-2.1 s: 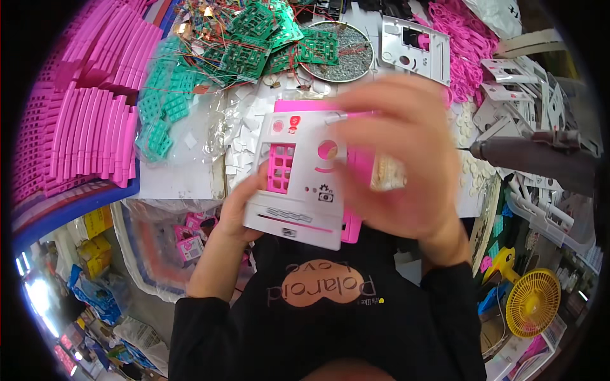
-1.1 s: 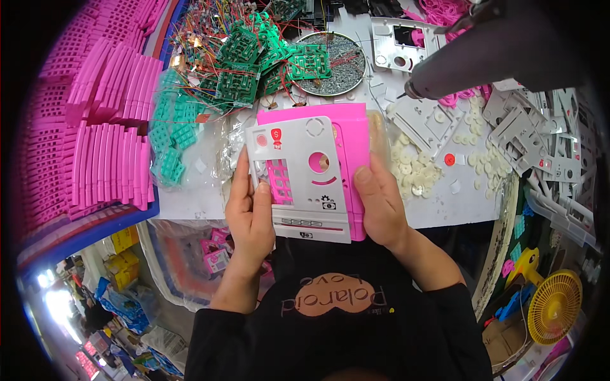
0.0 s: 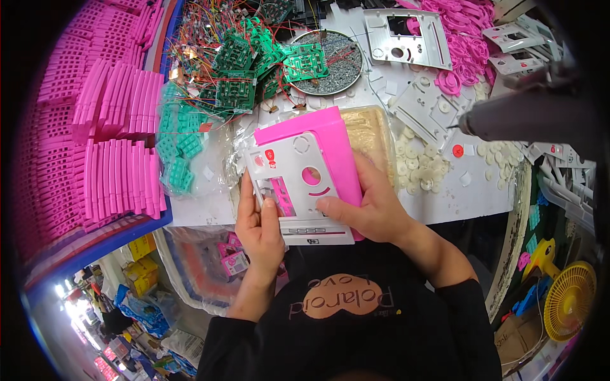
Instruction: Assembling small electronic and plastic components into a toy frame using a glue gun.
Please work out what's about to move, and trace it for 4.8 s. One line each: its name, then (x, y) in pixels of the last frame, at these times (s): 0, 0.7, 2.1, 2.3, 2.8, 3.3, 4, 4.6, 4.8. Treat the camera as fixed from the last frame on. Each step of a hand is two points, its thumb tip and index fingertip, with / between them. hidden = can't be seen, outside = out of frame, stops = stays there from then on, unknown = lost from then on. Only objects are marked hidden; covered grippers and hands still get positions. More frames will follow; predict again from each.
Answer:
pink plastic toy frame: (313, 173) (299, 186) (279, 169) (298, 170) (318, 185) (337, 165) (342, 170) (343, 163) (343, 162)
white printed faceplate: (300, 189) (289, 206) (276, 186) (295, 182) (317, 199) (332, 176) (341, 158) (341, 151) (340, 150)
left hand: (268, 200)/(249, 170) (249, 216)/(233, 186) (215, 173)/(232, 156) (233, 157)/(255, 151) (260, 155)/(272, 160) (275, 182)/(288, 196) (311, 190)/(311, 171) (329, 193)/(332, 167) (346, 204)/(354, 176)
right hand: (321, 203)/(316, 152) (318, 222)/(298, 176) (329, 226)/(315, 179) (341, 223)/(333, 181) (347, 173)/(343, 146) (377, 134)/(365, 121) (392, 205)/(367, 195) (395, 210)/(365, 177) (394, 208)/(370, 178)

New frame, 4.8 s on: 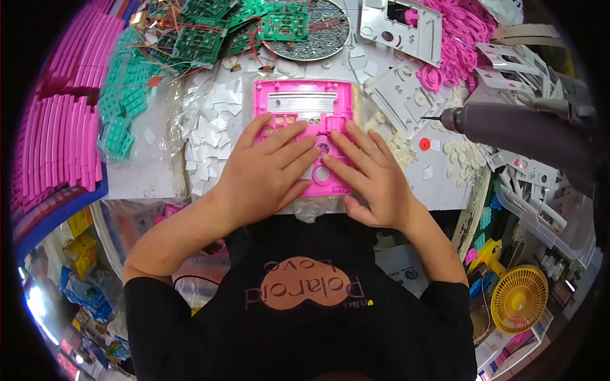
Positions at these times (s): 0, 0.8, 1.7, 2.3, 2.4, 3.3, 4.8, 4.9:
gray electric screwdriver: (529, 130) (529, 130) (529, 130) (529, 130) (529, 130) (529, 130) (479, 214) (477, 208)
small white plastic gear: hidden hidden (359, 146) (315, 165) (319, 158) (319, 150) stops
left hand: (302, 182)/(315, 152) (298, 173)/(314, 151) (346, 155)/(344, 146) (315, 173)/(307, 172) (312, 169)/(307, 162) (311, 40)/(306, 41) (327, 192)/(326, 162) (324, 189)/(325, 157)
right hand: (353, 191)/(332, 156) (382, 123)/(377, 110) (368, 147)/(373, 138) (328, 167)/(336, 160) (328, 156)/(338, 153) (346, 146)/(363, 137) (422, 255)/(433, 181) (424, 242)/(433, 168)

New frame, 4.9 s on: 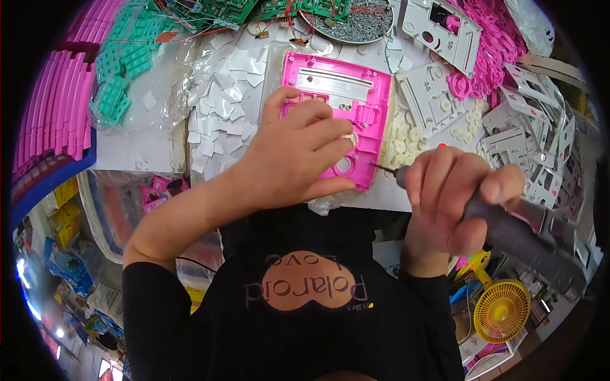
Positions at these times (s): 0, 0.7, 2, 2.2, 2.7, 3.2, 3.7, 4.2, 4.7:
gray electric screwdriver: (505, 229) (467, 206) (554, 149) stops
teal rubber keypad: hidden hidden (165, 91) (281, 202) (303, 203) (340, 122) (312, 118) (310, 112) (310, 110)
left hand: (343, 181)/(350, 147) (336, 164)/(332, 158) (141, 106)/(137, 88) (266, 208)/(269, 215) (287, 212)/(291, 218) (245, 168)/(246, 137) (239, 167)/(243, 146) (239, 157)/(244, 139) outside
right hand: (471, 261)/(492, 192) (349, 170)/(379, 144) (528, 211)/(576, 221) (304, 200)/(325, 156) (310, 217)/(315, 203) (335, 134)/(324, 104) (311, 118)/(296, 88) (295, 204)/(294, 124) (295, 200)/(293, 123)

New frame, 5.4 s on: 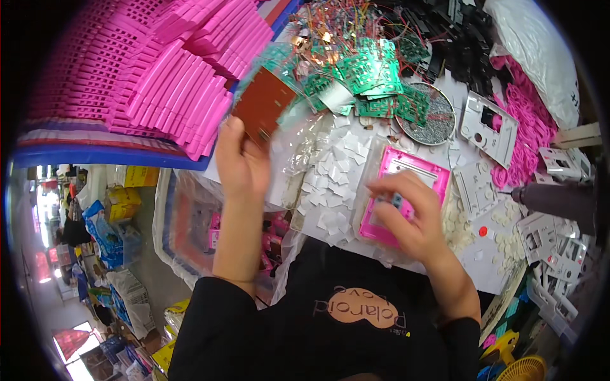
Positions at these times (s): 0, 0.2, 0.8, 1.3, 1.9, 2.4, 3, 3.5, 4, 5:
brown-backed circuit board with wires: (263, 104) (338, 167) (324, 160) (328, 178) (365, 242) (393, 252) (402, 195) (395, 194) stops
left hand: (224, 116)/(233, 103) (297, 182)/(294, 176) (310, 170)/(327, 162) (315, 183)/(328, 165) (352, 243)/(364, 237) (371, 267)/(385, 253) (362, 263)/(382, 223) (359, 267)/(376, 217) (370, 244)/(386, 208) (434, 126)/(429, 122)
right hand: (372, 221)/(373, 192) (342, 183)/(335, 170) (390, 184)/(389, 183) (364, 197)/(354, 187) (406, 264)/(400, 255) (402, 258)/(402, 244) (403, 193)/(401, 177) (398, 188)/(398, 167) (400, 187)/(411, 151) (375, 238)/(390, 207)

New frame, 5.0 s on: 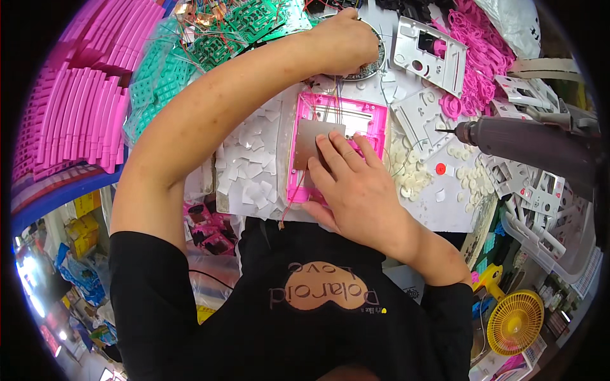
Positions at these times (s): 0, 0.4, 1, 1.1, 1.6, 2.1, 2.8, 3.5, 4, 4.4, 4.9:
gray electric screwdriver: (539, 142) (539, 142) (528, 141) (507, 168) (506, 222) (514, 192) (489, 172) (467, 138) (486, 184) (482, 170) (483, 170)
left hand: (360, 60)/(354, 56) (367, 42)/(355, 41) (341, 177)/(349, 171) (342, 181)/(351, 173) (346, 183)/(350, 175) (363, 62)/(359, 58) (355, 87)/(347, 81) (317, 168)/(316, 168) (332, 165)/(330, 159) (359, 54)/(353, 52) (376, 43)/(373, 37)
right hand: (309, 202)/(318, 163) (310, 201)/(315, 164) (507, 162)/(502, 99) (488, 200)/(487, 138) (473, 257)/(480, 210) (494, 215)/(495, 170) (405, 159)/(426, 133) (340, 128)/(364, 120) (399, 203)/(410, 158) (430, 166)/(444, 144) (404, 170)/(418, 139)

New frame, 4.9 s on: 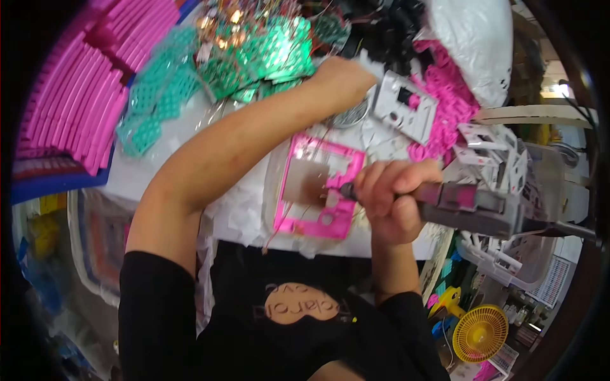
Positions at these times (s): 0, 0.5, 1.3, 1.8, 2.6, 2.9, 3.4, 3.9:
gray electric screwdriver: (443, 204) (420, 216) (422, 225) (441, 238) (415, 235) (438, 234) (438, 226) (416, 168)
left hand: (361, 93)/(359, 87) (360, 87)/(356, 82) (288, 183)/(286, 179) (299, 214)/(295, 213) (290, 209)/(289, 204) (295, 207)/(296, 201) (296, 200)/(294, 194) (298, 219)/(292, 202)
right hand: (391, 203)/(401, 182) (333, 218)/(350, 199) (325, 222)/(342, 202) (368, 264)/(377, 222) (310, 229)/(330, 211) (346, 248)/(354, 209) (353, 246)/(358, 205) (316, 159)/(329, 146)

